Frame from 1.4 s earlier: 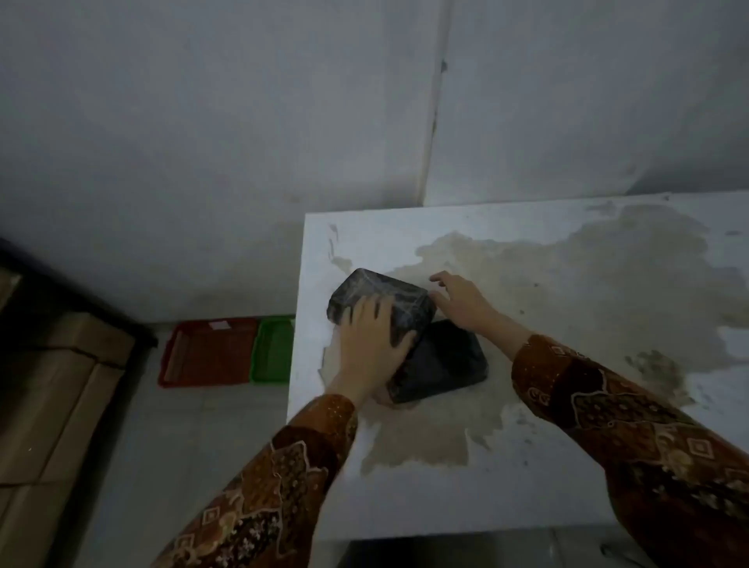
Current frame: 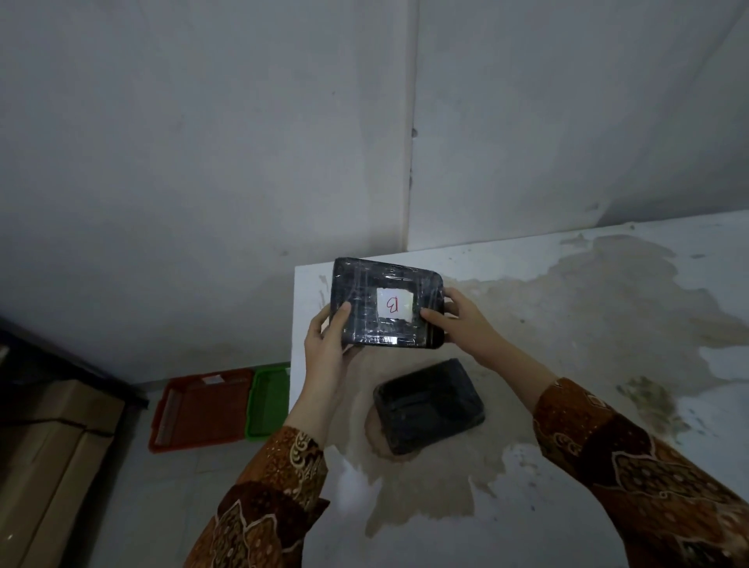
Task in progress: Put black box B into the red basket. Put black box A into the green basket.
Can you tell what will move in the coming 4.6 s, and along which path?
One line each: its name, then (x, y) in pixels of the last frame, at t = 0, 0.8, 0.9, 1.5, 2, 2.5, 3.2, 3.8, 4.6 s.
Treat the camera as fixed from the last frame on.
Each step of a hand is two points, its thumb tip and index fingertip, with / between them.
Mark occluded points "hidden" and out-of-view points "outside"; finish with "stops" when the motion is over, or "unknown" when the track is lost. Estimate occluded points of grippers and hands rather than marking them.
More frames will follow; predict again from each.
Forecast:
black box labeled B: (389, 303) (404, 341) (410, 357) (406, 396) (196, 442) (115, 425) (201, 411) stops
left hand: (349, 307)/(342, 307) (387, 338)/(383, 335) (389, 342)/(388, 338) (354, 392)/(349, 381) (146, 458)/(131, 457) (81, 435)/(73, 430) (193, 419)/(184, 406) (162, 436)/(167, 427) (257, 425)/(272, 402)
right hand: (422, 310)/(427, 295) (422, 357)/(430, 338) (429, 355)/(439, 336) (454, 398)/(452, 380) (233, 439)/(250, 401) (144, 424)/(161, 406) (210, 421)/(214, 403) (192, 434)/(194, 424) (344, 472)/(360, 448)

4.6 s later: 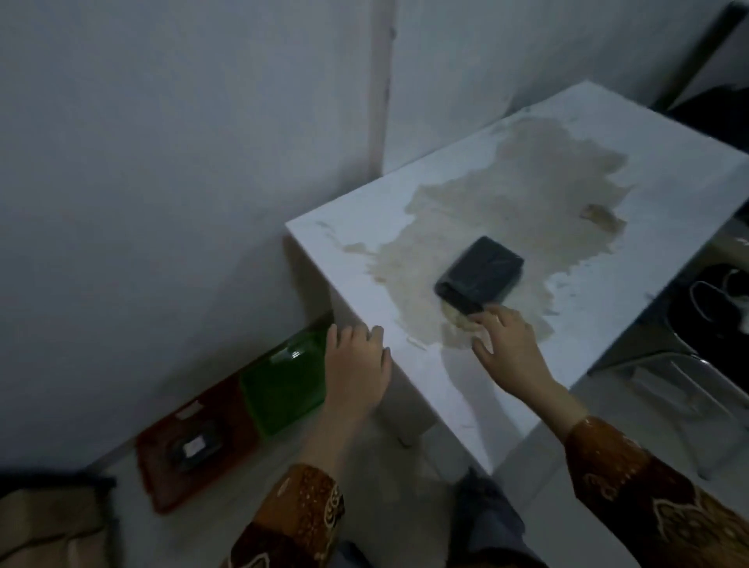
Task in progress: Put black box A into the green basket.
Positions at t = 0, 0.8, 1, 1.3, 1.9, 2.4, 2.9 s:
black box labeled A: (480, 275) (498, 243) (503, 222) (504, 222) (535, 241) (482, 234) (297, 349)
left hand: (387, 344)/(378, 326) (485, 267)/(460, 259) (450, 229)/(470, 241) (498, 234)/(472, 229) (530, 207)/(506, 193) (453, 245)/(429, 241) (244, 363)/(235, 362)
right hand: (476, 341)/(474, 320) (528, 239)/(521, 212) (530, 199)/(533, 186) (531, 189)/(526, 184) (538, 198)/(524, 183) (520, 222)/(524, 219) (337, 325)/(334, 312)

